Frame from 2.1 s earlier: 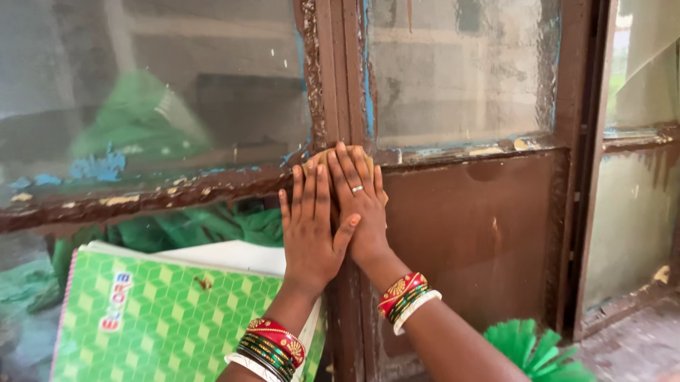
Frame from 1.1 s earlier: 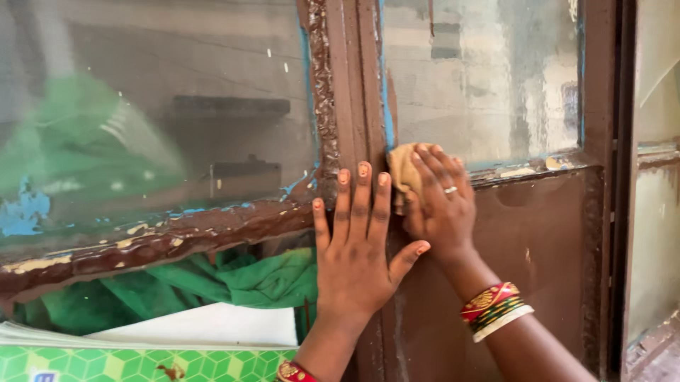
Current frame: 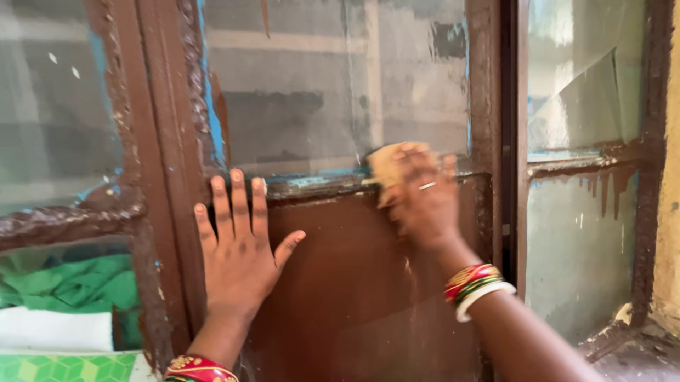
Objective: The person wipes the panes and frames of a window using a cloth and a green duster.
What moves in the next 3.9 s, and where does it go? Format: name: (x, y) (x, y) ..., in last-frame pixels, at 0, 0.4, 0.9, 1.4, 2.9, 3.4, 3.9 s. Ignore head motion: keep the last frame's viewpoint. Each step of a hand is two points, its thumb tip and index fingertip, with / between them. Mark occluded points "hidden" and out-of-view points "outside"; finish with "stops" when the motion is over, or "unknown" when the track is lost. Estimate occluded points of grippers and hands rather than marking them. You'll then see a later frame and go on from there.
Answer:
tan cloth: (397, 170) (454, 197) (308, 245) (426, 279) (354, 293) (241, 372) outside
left hand: (301, 234)/(253, 180) (306, 252)/(259, 209) (309, 283)/(261, 229) (304, 320)/(268, 286) outside outside outside
right hand: (396, 187)/(400, 158) (443, 209)/(457, 180) (288, 278)/(278, 260) (419, 302)/(417, 268) (367, 320)/(350, 276) outside/(237, 355) outside

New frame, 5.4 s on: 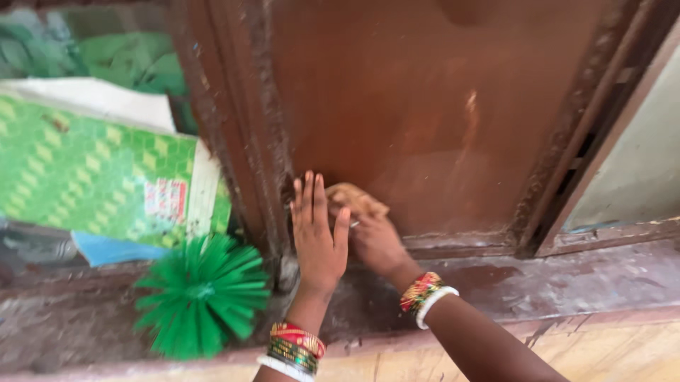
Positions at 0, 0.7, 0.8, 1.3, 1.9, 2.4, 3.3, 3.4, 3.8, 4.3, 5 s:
tan cloth: (355, 202) (373, 213) (350, 200) (494, 200) (331, 120) (392, 214) (553, 184) (622, 163) outside outside outside
left hand: (344, 210)/(315, 177) (353, 225)/(322, 194) (348, 217)/(315, 185) (376, 207)/(339, 173) (282, 199)/(252, 164) (374, 223)/(351, 190) (548, 199)/(523, 147) (622, 197)/(594, 133) outside outside outside
right hand: (345, 241)/(333, 219) (354, 243)/(348, 220) (327, 235)/(314, 211) (478, 205)/(512, 181) (324, 151)/(320, 136) (382, 247)/(370, 225) (535, 204)/(542, 169) (582, 188)/(598, 159) (639, 109)/(665, 70) outside outside

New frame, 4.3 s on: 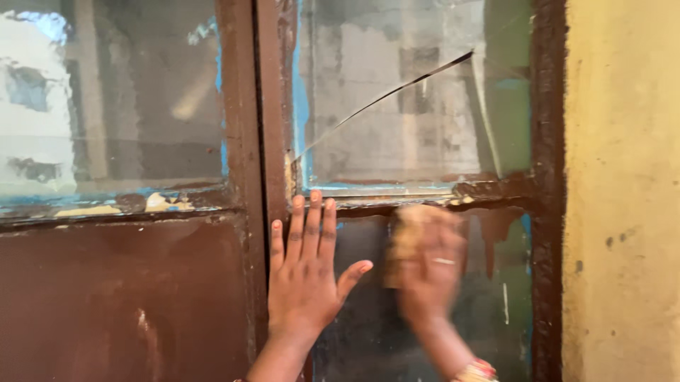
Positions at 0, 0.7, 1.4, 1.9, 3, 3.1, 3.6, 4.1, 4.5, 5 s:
tan cloth: (416, 242) (462, 185) (463, 186) (525, 243) (434, 300) (484, 297) (488, 350) outside outside outside
left hand: (368, 266)/(325, 204) (383, 215)/(343, 162) (385, 227)/(350, 171) (382, 284)/(347, 234) (378, 344)/(337, 295) (380, 346)/(339, 299) outside/(341, 338) outside/(329, 374) outside outside
right hand: (407, 251)/(420, 218) (467, 186)/(465, 158) (463, 177)/(457, 162) (528, 250)/(531, 224) (426, 310)/(427, 283) (477, 303)/(484, 274) (478, 355)/(490, 327) outside outside/(522, 380) outside

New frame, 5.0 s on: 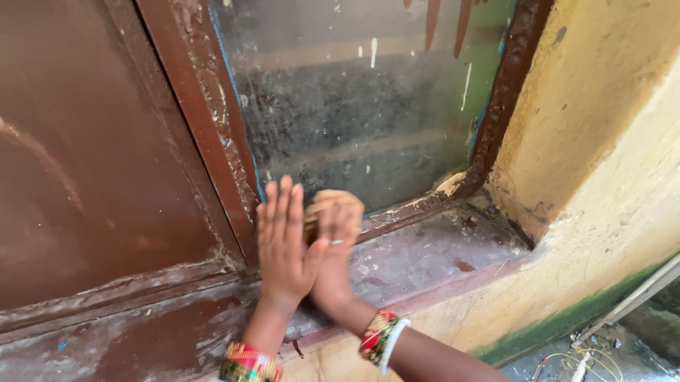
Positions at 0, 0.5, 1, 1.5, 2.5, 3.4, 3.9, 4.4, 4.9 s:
tan cloth: (334, 214) (372, 195) (391, 191) (205, 219) (19, 154) (42, 56) outside (7, 218) (134, 199)
left hand: (328, 238)/(298, 188) (341, 215)/(304, 183) (331, 242)/(300, 204) (113, 300)/(75, 253) outside outside outside outside outside
right hand: (306, 236)/(342, 205) (379, 228)/(361, 194) (387, 223)/(406, 173) (195, 263)/(161, 220) (18, 211)/outside (11, 103)/outside outside outside (85, 238)/(85, 194)

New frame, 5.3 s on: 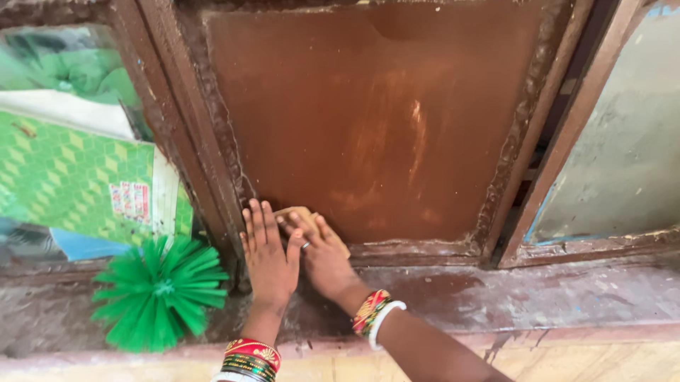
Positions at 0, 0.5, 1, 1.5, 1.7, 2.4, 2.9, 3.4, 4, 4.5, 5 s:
tan cloth: (308, 228) (440, 220) (313, 246) (240, 287) stops
green bristle duster: (161, 291) (161, 291) (161, 291) (161, 291) (161, 291) (154, 290) (125, 254) (266, 264) (375, 257) (381, 229) (452, 146)
left hand: (299, 231)/(263, 202) (358, 247)/(325, 217) (317, 254)/(289, 222) (215, 263)/(198, 224) (152, 258)/(135, 227) (129, 303)/(117, 256) (121, 298)/(106, 270) (267, 314)/(278, 284) (377, 324)/(351, 267) (357, 260)/(337, 222) (357, 215)/(331, 176)
right hand: (303, 259)/(289, 235) (438, 240)/(426, 210) (329, 274)/(313, 241) (230, 269)/(225, 243) (179, 280)/(189, 240) (159, 283)/(169, 274) (157, 308)/(200, 266) (250, 352)/(292, 294) (354, 323)/(424, 289) (376, 270)/(430, 235) (441, 193)/(517, 158)

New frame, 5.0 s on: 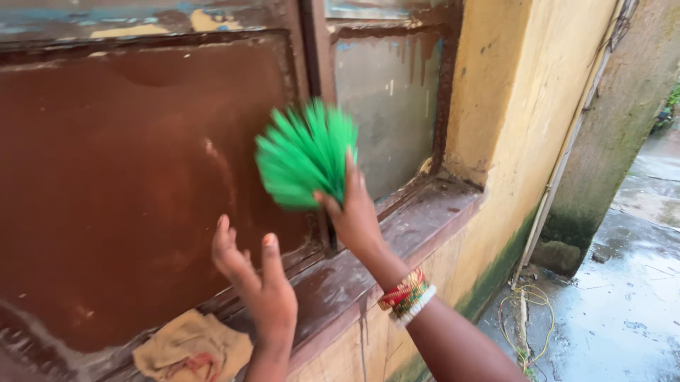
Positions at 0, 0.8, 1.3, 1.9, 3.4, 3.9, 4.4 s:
green bristle duster: (308, 156) (371, 168) (423, 49) outside (452, 13) outside (483, 22)
left hand: (270, 240)/(225, 221) (383, 201)/(354, 198) (408, 90)/(385, 70) (378, 61)/(358, 22) (359, 11)/outside (379, 3)/outside outside
right hand: (318, 193)/(353, 147) (383, 207)/(394, 160) (415, 98)/(446, 48) (467, 29)/outside (447, 54)/(444, 18) (465, 6)/outside (487, 45)/(489, 3)

